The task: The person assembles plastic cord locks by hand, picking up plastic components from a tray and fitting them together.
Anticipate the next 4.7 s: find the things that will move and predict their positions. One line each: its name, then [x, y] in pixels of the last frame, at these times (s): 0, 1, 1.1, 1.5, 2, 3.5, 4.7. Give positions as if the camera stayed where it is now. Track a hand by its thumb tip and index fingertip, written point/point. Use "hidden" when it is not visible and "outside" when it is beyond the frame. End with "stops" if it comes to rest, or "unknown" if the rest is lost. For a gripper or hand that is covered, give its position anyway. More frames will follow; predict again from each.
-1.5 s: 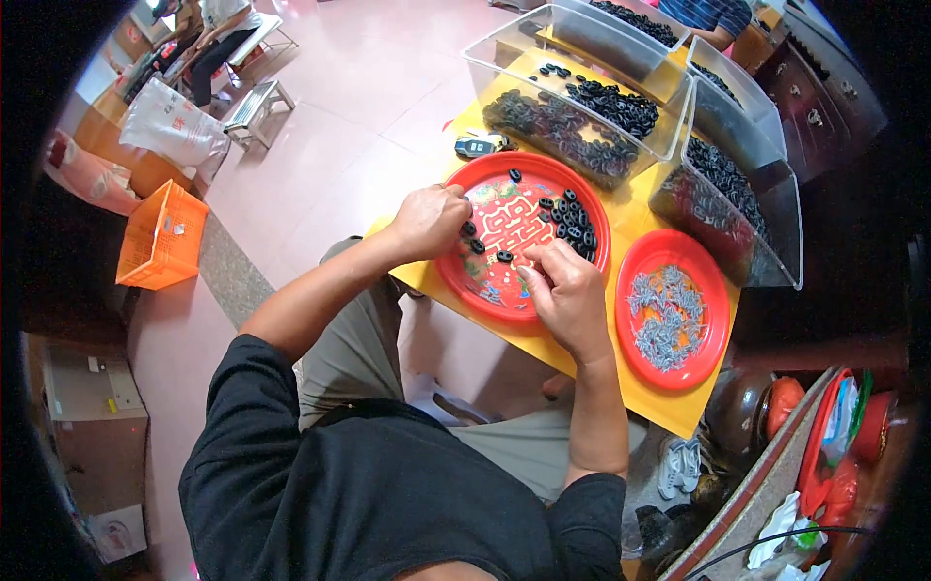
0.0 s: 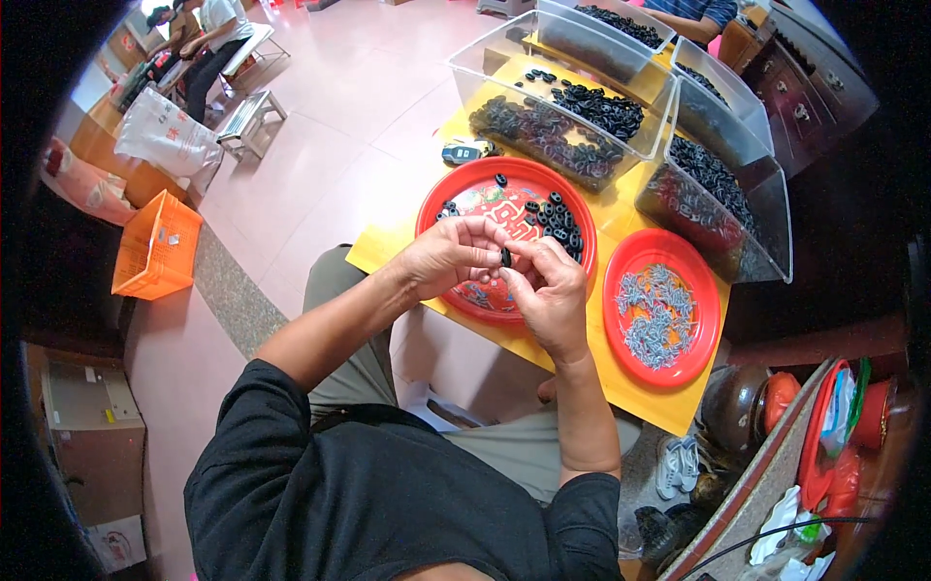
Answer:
small black cord lock plunger: hidden [547, 248] [547, 248] hidden hidden [601, 242] [583, 243]
left hand: [499, 254]/[505, 242] [445, 255]/[439, 240] [443, 253]/[437, 239] [445, 258]/[438, 249] [513, 227]/[512, 221] [507, 304]/[505, 289] [501, 278]/[502, 265]
right hand: [508, 270]/[507, 244] [546, 256]/[552, 246] [548, 255]/[554, 246] [591, 246]/[596, 239] [596, 245]/[600, 239] [602, 250]/[601, 234] [586, 251]/[585, 241]

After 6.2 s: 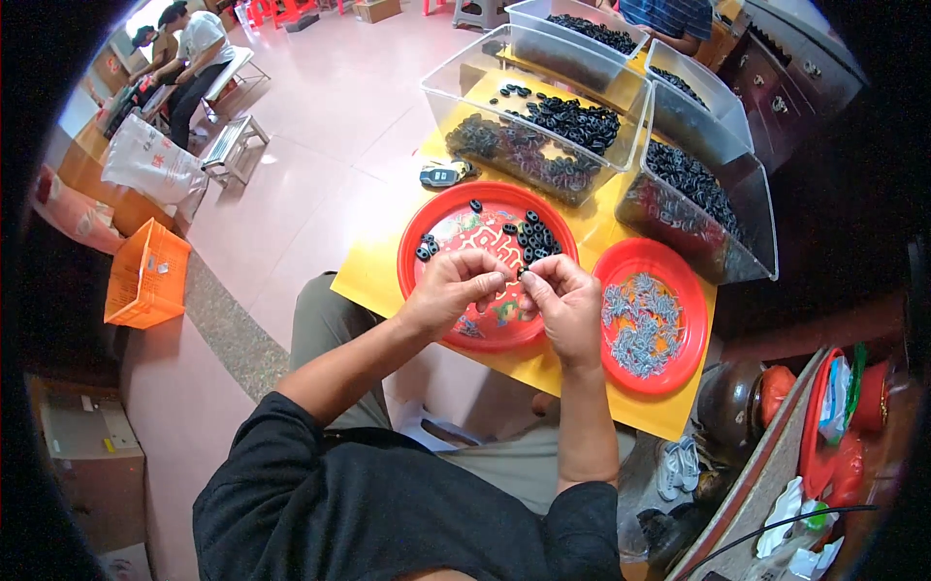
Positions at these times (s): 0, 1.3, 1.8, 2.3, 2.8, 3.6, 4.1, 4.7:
black oval cord lock body: hidden [475, 273] [482, 272] [489, 270] [504, 285] [502, 296] [500, 293] [498, 286]
small black cord lock plunger: [522, 272] [525, 272] [544, 261] [538, 265] [519, 273] [507, 283] stops
small metal spring: [511, 279] [432, 245] hidden hidden hidden hidden hidden hidden
left hand: [503, 274]/[507, 278] [426, 248]/[432, 247] [473, 272]/[463, 263] [482, 276]/[476, 268] [503, 290]/[500, 285] [497, 293]/[493, 298] [497, 291]/[493, 296] [493, 285]/[490, 290]
right hand: [526, 271]/[525, 275] [529, 274]/[528, 276] [547, 264]/[547, 255] [543, 268]/[542, 260] [525, 276]/[526, 269] [514, 285]/[512, 283] [507, 292]/[512, 286] [492, 298]/[508, 282]

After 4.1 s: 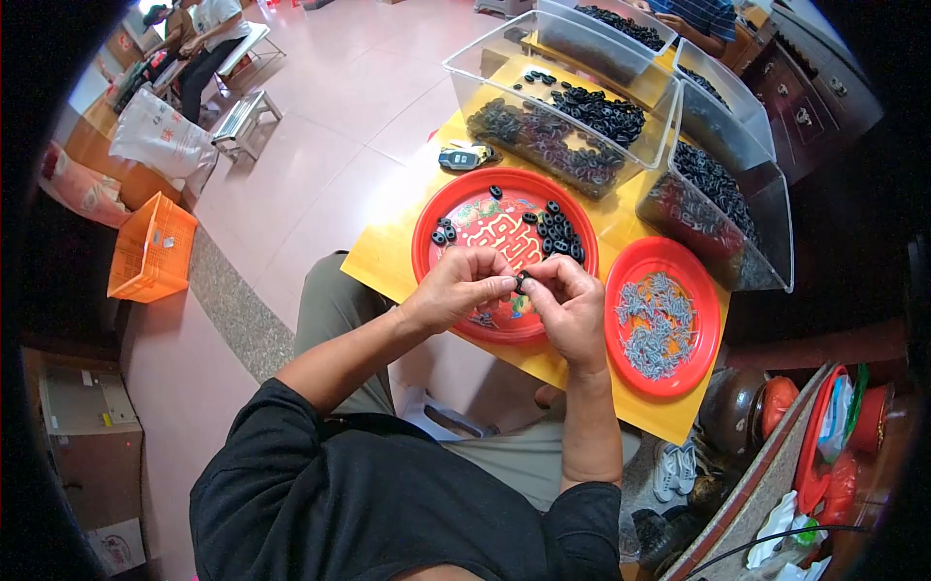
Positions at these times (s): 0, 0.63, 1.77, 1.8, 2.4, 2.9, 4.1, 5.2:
left hand: [514, 282]/[510, 287] [511, 276]/[507, 280] [444, 263]/[448, 260] [442, 265]/[446, 261] [417, 273]/[415, 272] [417, 284]/[414, 280] [414, 294]/[411, 291] [416, 294]/[411, 290]
right hand: [524, 283]/[530, 277] [508, 289]/[526, 273] [760, 237]/[781, 219] [763, 239]/[785, 222] [576, 306]/[577, 296] [499, 280]/[504, 270] [577, 238]/[574, 222] [536, 237]/[527, 210]

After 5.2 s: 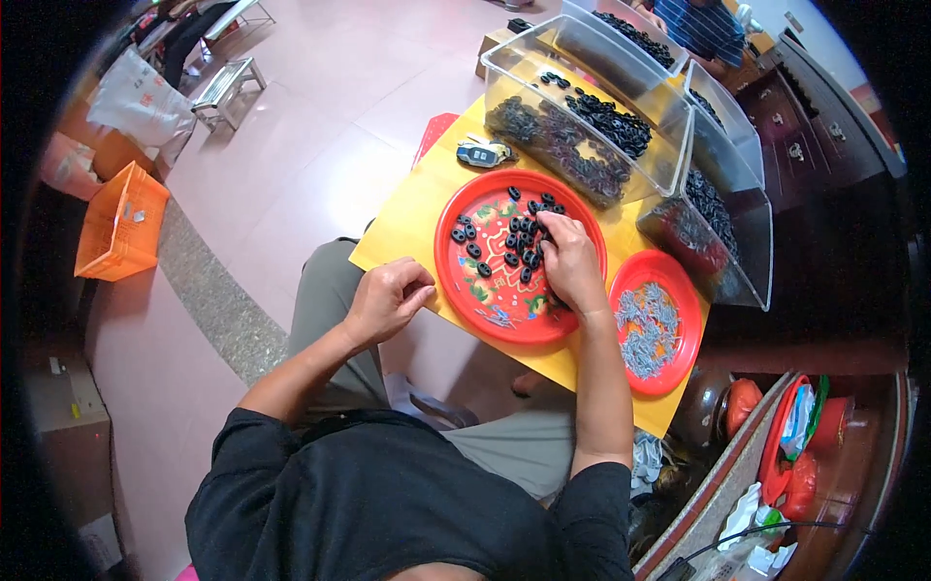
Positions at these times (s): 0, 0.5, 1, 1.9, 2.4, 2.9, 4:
small black cord lock plunger: hidden hidden hidden [608, 270] [597, 272] [594, 272] [588, 271]
left hand: [429, 290]/[423, 285] [431, 290]/[427, 286] [432, 292]/[426, 289] [499, 307]/[495, 303] [496, 308]/[496, 296] [501, 300]/[499, 292] [500, 299]/[502, 293]
right hand: [548, 242]/[542, 215] [488, 229]/[484, 221] [480, 211]/[483, 209] [606, 276]/[607, 264] [595, 279]/[598, 271] [593, 276]/[592, 268] [586, 279]/[587, 264]

